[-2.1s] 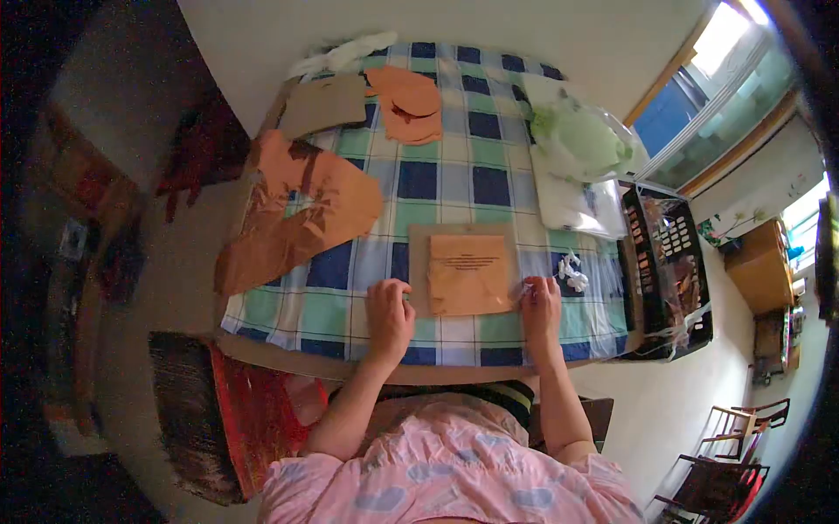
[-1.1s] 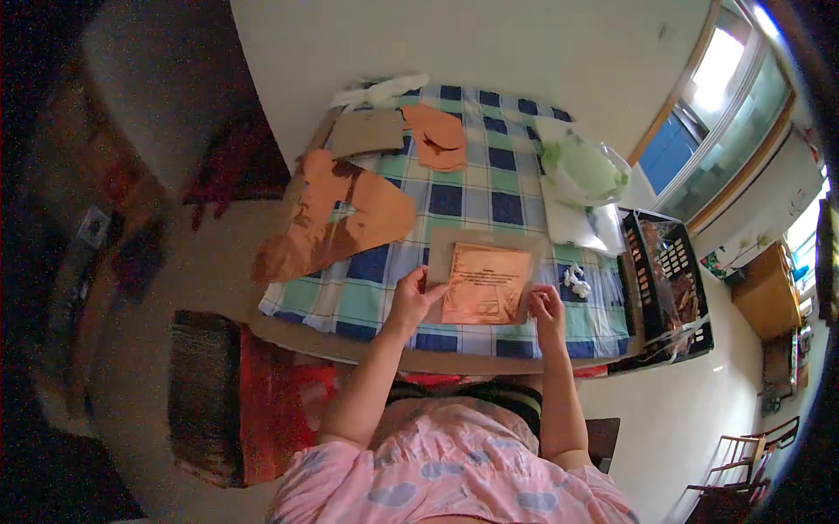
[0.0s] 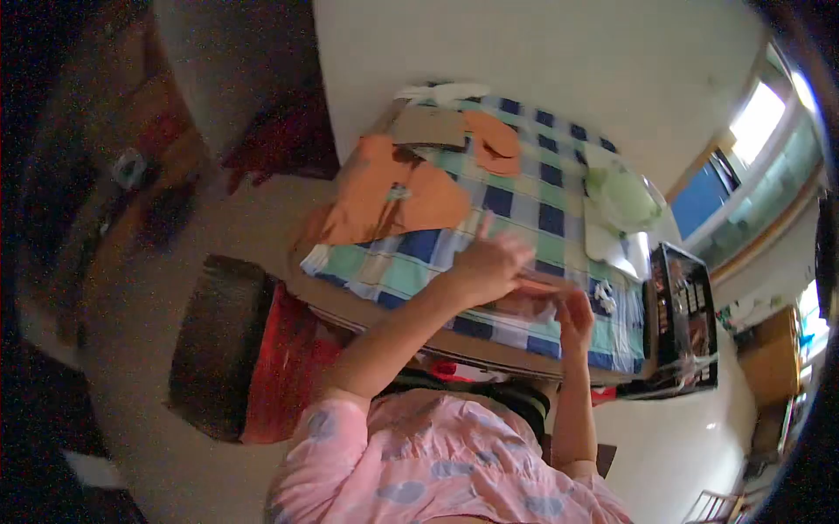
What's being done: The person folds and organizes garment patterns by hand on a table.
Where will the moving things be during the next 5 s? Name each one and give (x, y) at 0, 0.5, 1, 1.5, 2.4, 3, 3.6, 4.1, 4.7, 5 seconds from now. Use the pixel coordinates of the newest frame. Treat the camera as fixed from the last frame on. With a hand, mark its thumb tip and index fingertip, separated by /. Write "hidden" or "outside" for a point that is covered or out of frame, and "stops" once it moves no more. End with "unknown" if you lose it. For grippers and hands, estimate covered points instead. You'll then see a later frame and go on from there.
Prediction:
flat clear packet with card and folded copper foil: (524, 291) (367, 238) (255, 269) (216, 291) hidden hidden hidden hidden hidden hidden
stack of copper foil E shapes: hidden hidden hidden hidden hidden (690, 337) (690, 337) (704, 323) (722, 317) (732, 299)
large clear plastic bag: hidden hidden hidden hidden hidden (722, 323) (694, 331) (709, 321) (725, 317) (735, 300)
left hand: (517, 275)/(528, 254) (297, 256)/(286, 228) (245, 377)/(232, 363) (235, 388)/(223, 377) (448, 346)/(454, 334) (508, 350)/(518, 327) (493, 351)/(506, 329) (498, 349)/(511, 329) (511, 346)/(523, 326) (514, 345)/(525, 326)
right hand: (555, 308)/(565, 288) (440, 252)/(436, 242) (299, 257)/(298, 258) (243, 284)/(245, 277) (527, 318)/(520, 305) (642, 338)/(645, 325) (706, 326)/(705, 332) (725, 326)/(724, 329) (743, 322)/(742, 319) (752, 310)/(752, 310)

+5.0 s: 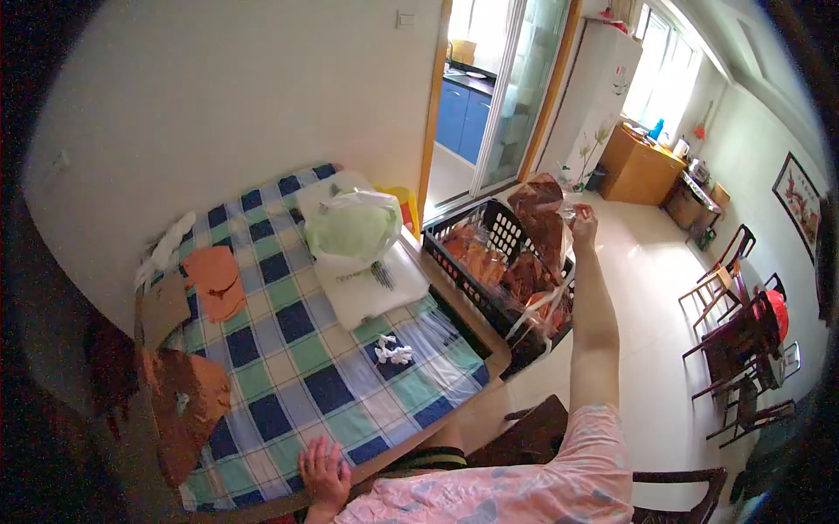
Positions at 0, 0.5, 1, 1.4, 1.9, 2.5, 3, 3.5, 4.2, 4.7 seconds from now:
stack of copper foil E shapes: (541, 217) (499, 200) (302, 379) (267, 422) (306, 427) (306, 420) (255, 434) (304, 431) (313, 433) (315, 433)
large clear plastic bag: (545, 217) (501, 197) (283, 374) (251, 429) (294, 434) (298, 421) (230, 445) (295, 430) (300, 431) (312, 429)
left hand: (345, 466)/(337, 447) (344, 462)/(330, 440) (267, 429)/(279, 420) (227, 457)/(235, 448) (257, 453)/(251, 443) (334, 488)/(330, 470) (192, 464)/(205, 459) (230, 420)/(231, 416) (265, 373)/(263, 368) (264, 365)/(262, 366)
right hand: (575, 205)/(575, 204) (542, 160)/(540, 154) (327, 295)/(320, 296) (297, 364)/(287, 345) (321, 373)/(314, 360) (352, 391)/(348, 374) (287, 354)/(277, 359) (322, 369)/(329, 374) (308, 393)/(294, 375) (306, 396)/(293, 376)

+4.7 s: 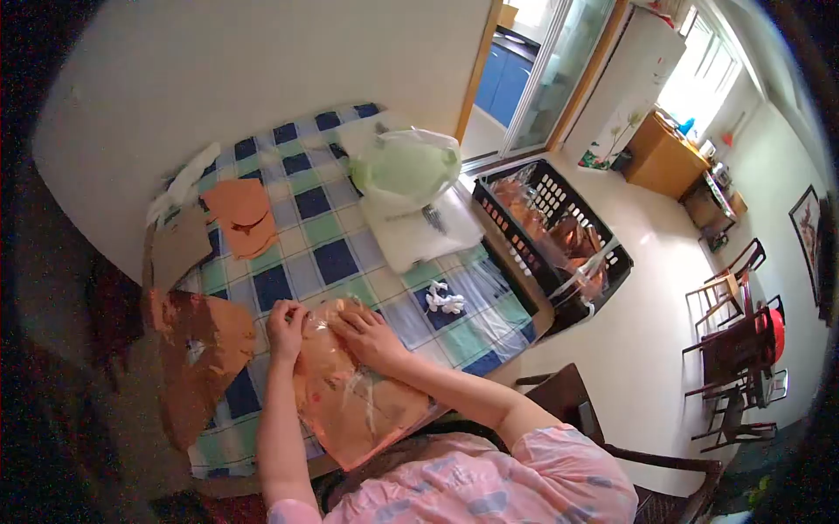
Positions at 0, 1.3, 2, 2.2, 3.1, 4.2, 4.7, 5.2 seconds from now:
stack of copper foil E shapes: (351, 386) (350, 390) (350, 390) (350, 390) (338, 383) (336, 390) (344, 387) (321, 399)
left hand: (301, 309)/(298, 310) (302, 317)/(296, 318) (321, 304)/(316, 305) (319, 314)/(320, 309) (320, 393)/(301, 368) (294, 409)/(268, 395) (290, 400)/(292, 400) (259, 411)/(262, 408)
right hand: (347, 345)/(335, 322) (345, 343)/(331, 321) (338, 335)/(332, 319) (320, 324)/(329, 319) (415, 334)/(420, 306) (420, 388)/(409, 384) (391, 371)/(386, 349) (398, 353)/(400, 338)

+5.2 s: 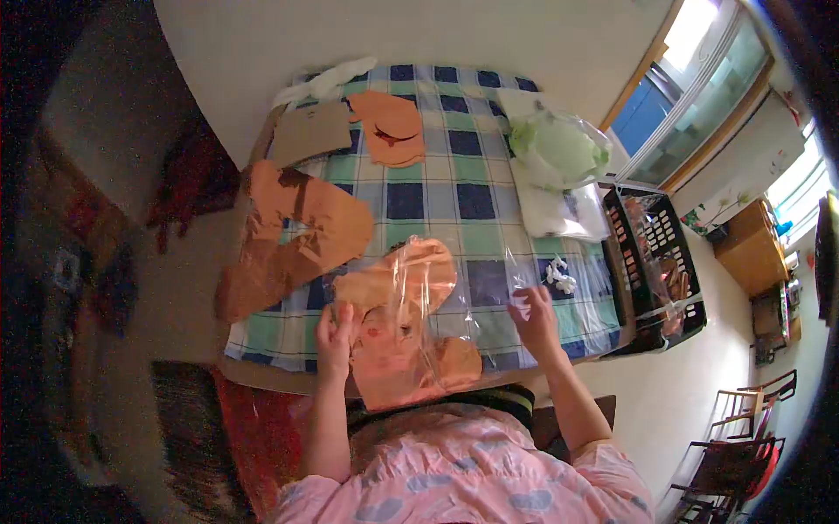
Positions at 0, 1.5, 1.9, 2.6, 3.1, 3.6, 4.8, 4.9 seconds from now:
stack of copper foil E shapes: (404, 325) (440, 266) (440, 282) (469, 299) (468, 297) (454, 307) (402, 331) (408, 336)
large clear plastic bag: (446, 318) (492, 222) (468, 227) (480, 206) (472, 257) (467, 286) (438, 317) (449, 322)
left hand: (345, 310)/(346, 309) (316, 228)/(298, 213) (339, 227)/(342, 223) (417, 240)/(418, 264) (501, 276)/(494, 279) (413, 307)/(405, 289) (359, 307)/(386, 306) (372, 315)/(394, 314)
right hand: (511, 305)/(519, 292) (544, 184)/(550, 190) (551, 127)/(550, 134) (577, 134)/(579, 125) (526, 260)/(524, 272) (456, 288)/(441, 279) (442, 336)/(432, 309) (428, 345)/(421, 323)

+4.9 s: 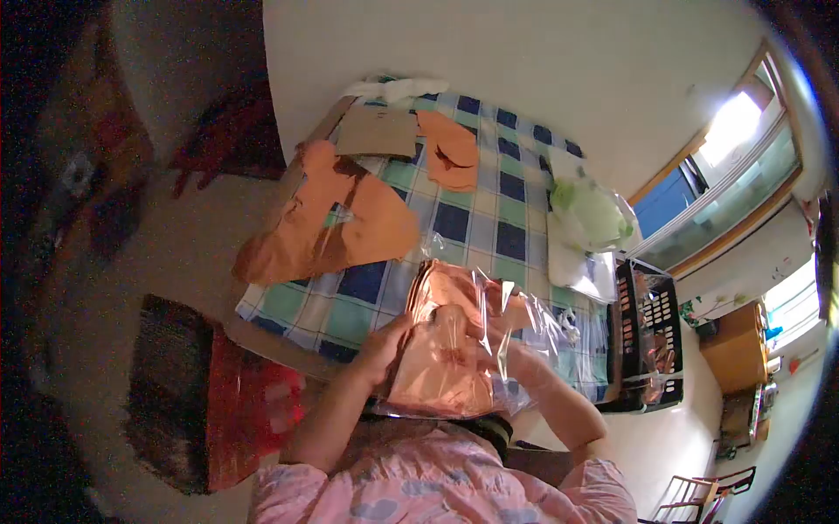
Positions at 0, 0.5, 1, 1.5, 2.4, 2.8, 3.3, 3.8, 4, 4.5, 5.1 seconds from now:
stack of copper foil E shapes: (450, 338) (442, 346) (467, 322) (455, 295) (555, 201) (559, 87) (521, 153) stops
large clear plastic bag: (475, 338) (461, 346) (495, 331) (418, 281) (206, 241) (216, 223) (233, 235) (382, 252) (466, 272) (384, 285) (399, 295)
left hand: (407, 314)/(424, 319) (393, 335)/(389, 344) (454, 288)/(432, 302) (323, 160)/(321, 201) (45, 210)/(61, 214) (50, 197)/(70, 212) (85, 209)/(99, 217) (327, 240)/(328, 235) (437, 287)/(446, 265) (395, 284)/(407, 280) (428, 319)/(430, 276)
right hand: (452, 354)/(447, 333) (449, 365)/(443, 348) (466, 368)/(460, 356) (514, 334)/(514, 319) (615, 136)/(615, 131) (590, 55)/(592, 43) (511, 204)/(507, 188) (422, 291)/(413, 217) (429, 284)/(428, 257) (417, 324)/(411, 308) (417, 298)/(412, 279)

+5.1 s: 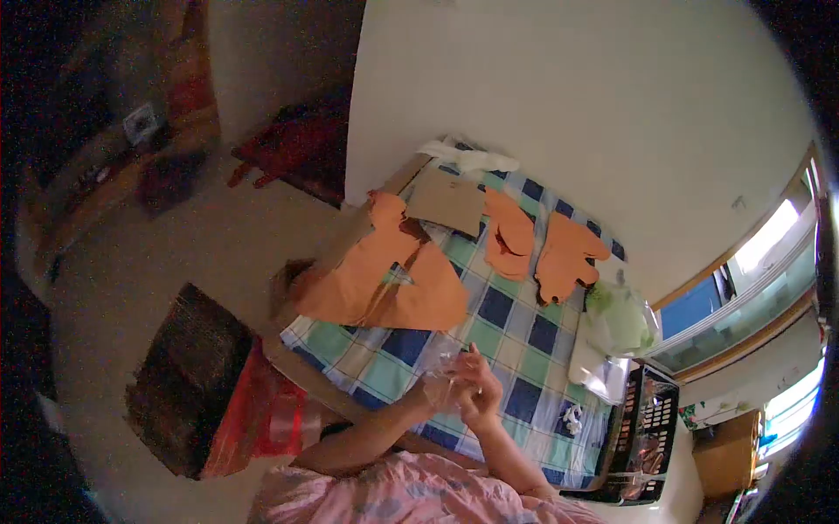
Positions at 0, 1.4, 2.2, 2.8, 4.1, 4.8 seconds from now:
stack of copper foil E shapes: (568, 257) (568, 257) (568, 257) (568, 257) (569, 253) (574, 238)
large clear plastic bag: (446, 373) (368, 276) hidden hidden hidden hidden
copper foil A shape: (387, 275) (387, 275) (389, 279) (415, 343) (493, 354) (493, 354)
left hand: (464, 398)/(475, 362) (377, 293)/(355, 271) (376, 328)/(382, 317) (373, 358)/(378, 355) (534, 308)/(543, 289) (541, 303)/(547, 279)
right hand: (462, 382)/(461, 364) (368, 254)/(380, 234) (442, 338)/(439, 323) (458, 353)/(462, 329) (574, 276)/(573, 283) (553, 260)/(558, 259)

